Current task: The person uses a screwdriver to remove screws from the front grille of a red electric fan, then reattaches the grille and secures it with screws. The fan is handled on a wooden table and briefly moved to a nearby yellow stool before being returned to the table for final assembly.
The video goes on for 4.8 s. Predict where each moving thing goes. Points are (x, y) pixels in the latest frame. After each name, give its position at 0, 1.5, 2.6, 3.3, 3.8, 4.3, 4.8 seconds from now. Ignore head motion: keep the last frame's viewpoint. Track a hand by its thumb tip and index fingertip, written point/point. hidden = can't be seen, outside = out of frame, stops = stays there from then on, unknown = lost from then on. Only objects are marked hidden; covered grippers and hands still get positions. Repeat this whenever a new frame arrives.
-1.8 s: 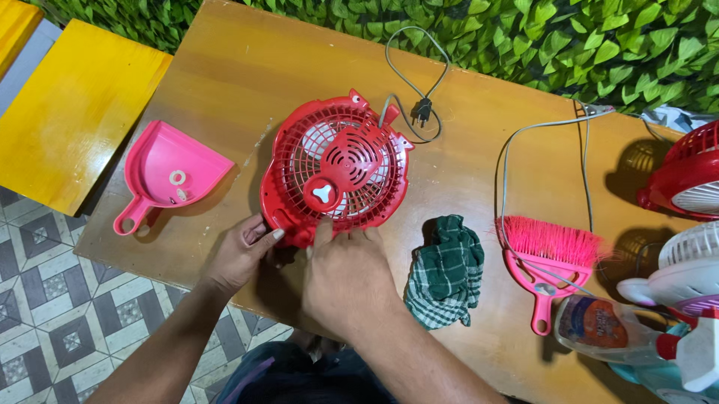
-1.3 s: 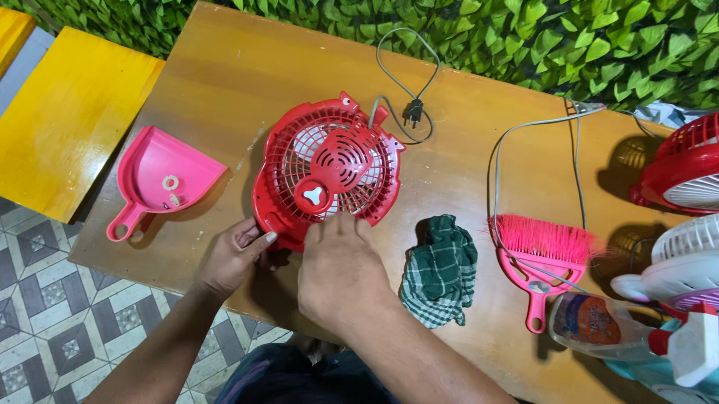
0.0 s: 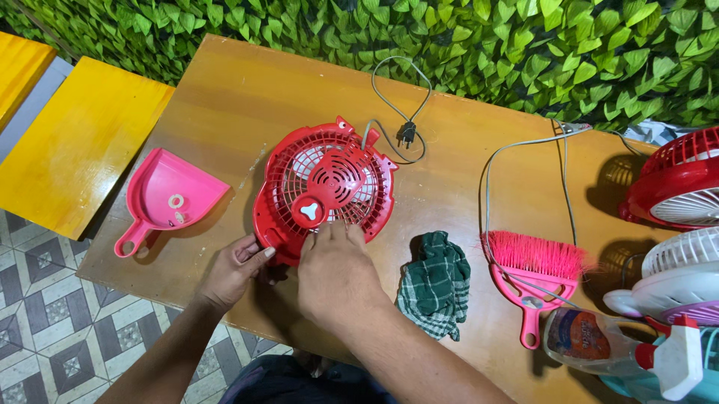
red electric fan with white knob: (325, 191) (338, 195) (341, 187) (333, 194) stops
yellow and black screwdriver: hidden (426, 276) (426, 286) (393, 303) (385, 306) stops
left hand: (270, 250)/(279, 242) (310, 270)/(318, 268) (300, 261)/(306, 265) (171, 225)/(145, 239) (174, 222)/(144, 235) (175, 221)/(151, 231) (174, 229)/(169, 229)
right hand: (312, 271)/(322, 251) (424, 278)/(423, 266) (430, 291)/(428, 285) (393, 310)/(399, 304) (383, 312)/(391, 303) stops

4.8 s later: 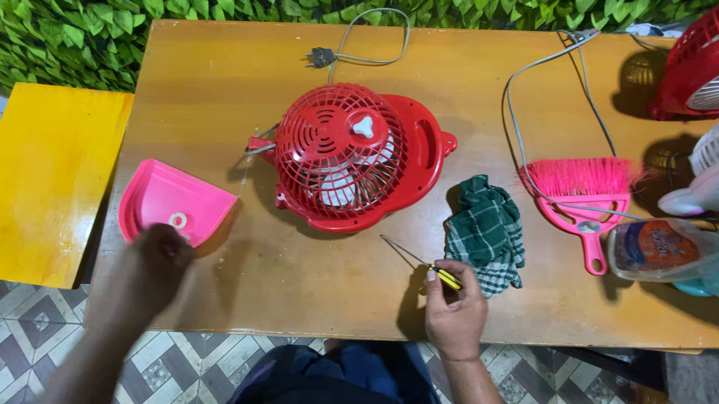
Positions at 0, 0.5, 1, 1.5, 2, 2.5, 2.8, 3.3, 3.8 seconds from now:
red electric fan with white knob: (356, 157) (356, 157) (356, 157) (341, 161) (352, 160) (350, 162) (351, 162) (347, 159) (354, 157)
yellow and black screwdriver: (431, 267) (419, 250) (394, 260) (453, 202) (450, 191) (439, 198) (438, 199) (480, 174) (477, 186)
left hand: (190, 244)/(184, 246) (339, 280)/(334, 271) (365, 282)/(358, 269) (303, 223)/(317, 234) (316, 228)/(319, 237) (320, 231)/(325, 236) (321, 230)/(324, 239) (320, 230)/(322, 235) (322, 230)/(327, 227)
right hand: (431, 274)/(438, 265) (411, 256)/(414, 246) (378, 264)/(385, 271) (428, 195)/(427, 203) (423, 186)/(422, 197) (419, 194)/(421, 207) (419, 196)/(429, 208) (481, 175)/(474, 187) (471, 180)/(485, 180)

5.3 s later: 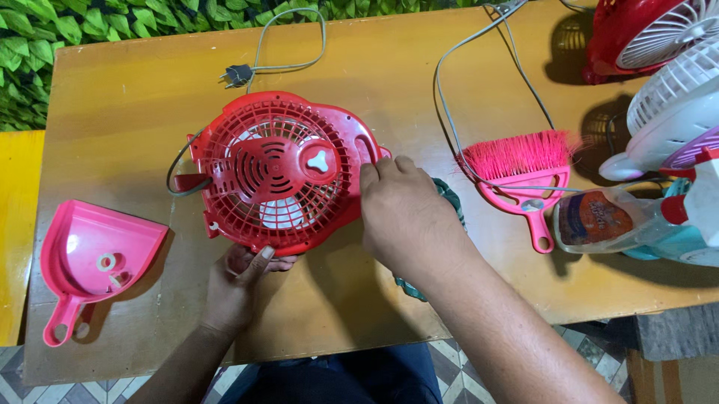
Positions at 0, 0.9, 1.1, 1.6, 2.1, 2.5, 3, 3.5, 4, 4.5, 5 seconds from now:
yellow and black screwdriver: hidden hidden hidden hidden hidden hidden (415, 194) (395, 256) (392, 262) (386, 262) (394, 264)
left hand: (269, 248)/(275, 237) (271, 248)/(278, 246) (269, 249)/(277, 246) (271, 249)/(278, 246) (271, 248)/(278, 245) (270, 248)/(277, 246) (268, 243)/(280, 251) (232, 296)/(240, 278) (108, 295)/(101, 297) (128, 286)/(102, 306) (101, 282)/(90, 286)
right hand: (375, 204)/(376, 177) (365, 209)/(375, 174) (357, 194)/(384, 186) (365, 203)/(366, 181) (370, 185)/(391, 189) (363, 202)/(371, 188) (405, 188)/(415, 166) (391, 266)/(395, 257) (390, 271)/(394, 259) (385, 272)/(390, 259) (391, 275)/(396, 264)

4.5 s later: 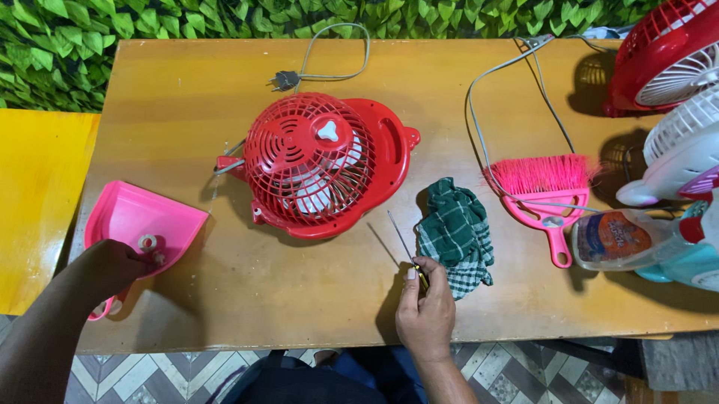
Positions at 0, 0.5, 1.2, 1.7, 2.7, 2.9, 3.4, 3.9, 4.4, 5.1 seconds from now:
yellow and black screwdriver: (415, 263) (422, 265) (332, 296) (359, 276) (385, 225) (386, 224) (387, 222) (407, 230) (413, 242) (392, 222)
left hand: (158, 264)/(132, 281) (140, 255)/(127, 259) (305, 282)/(313, 285) (248, 234)/(258, 233) (286, 233)/(286, 221) (286, 235)/(288, 226) (287, 236)/(286, 225) (287, 237)/(288, 236) stops
right hand: (413, 271)/(418, 261) (419, 275)/(424, 266) (326, 295)/(328, 282) (352, 273)/(353, 270) (367, 221)/(368, 231) (366, 223)/(368, 236) (365, 223)/(369, 238) (414, 235)/(412, 238) (397, 239)/(407, 236) (372, 220)/(388, 219)

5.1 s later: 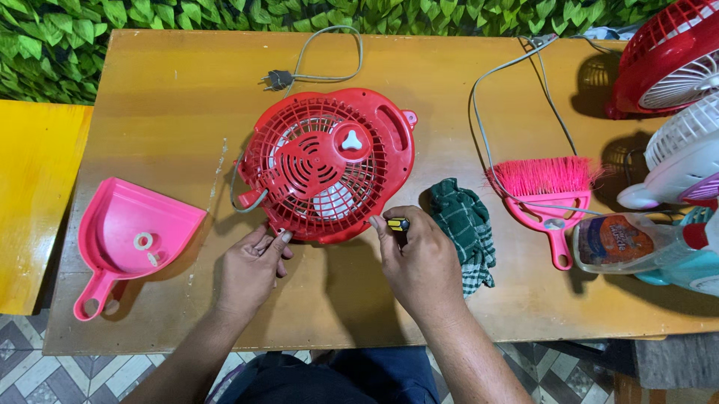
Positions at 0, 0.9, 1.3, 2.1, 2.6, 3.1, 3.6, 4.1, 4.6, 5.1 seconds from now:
red electric fan with white knob: (328, 166) (326, 167) (327, 166) (324, 162) (322, 164) (323, 166) (322, 165) (319, 164) (315, 167) (313, 163)
yellow and black screwdriver: (393, 223) hidden hidden hidden hidden hidden hidden hidden (374, 216) (412, 214)
left hand: (286, 238)/(284, 236) (288, 241)/(282, 229) (289, 240)/(271, 224) (291, 240)/(270, 222) (291, 241)/(275, 226) (293, 242)/(271, 226) (293, 243)/(277, 227) (292, 243)/(281, 232) (294, 246)/(280, 238) (321, 249)/(294, 252)
right hand: (373, 221)/(390, 220) (367, 223)/(378, 219) (364, 219)/(380, 223) (375, 220)/(395, 222) (369, 225)/(372, 187) (381, 226)/(381, 204) (374, 209)/(391, 214) (379, 220)/(386, 220) (385, 205)/(397, 221) (411, 212)/(418, 201)

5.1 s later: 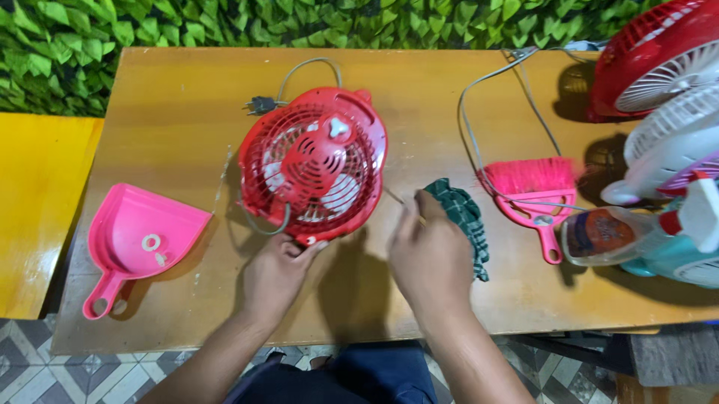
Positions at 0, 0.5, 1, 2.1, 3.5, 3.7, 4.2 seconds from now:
red electric fan with white knob: (313, 164) (310, 154) stops
yellow and black screwdriver: (409, 209) (401, 246) (397, 248) (395, 248) (399, 245) (400, 246) (419, 257)
left hand: (322, 247)/(294, 250) (148, 259)/(142, 256) (101, 263)/(92, 254) (109, 257)/(98, 258) (310, 234)/(301, 232) (309, 231)/(297, 230) (312, 234)/(308, 244)
right hand: (409, 206)/(414, 196) (401, 256)/(404, 237) (395, 258)/(401, 239) (391, 258)/(398, 240) (397, 256)/(404, 238) (397, 256)/(404, 237) (417, 264)/(421, 254)

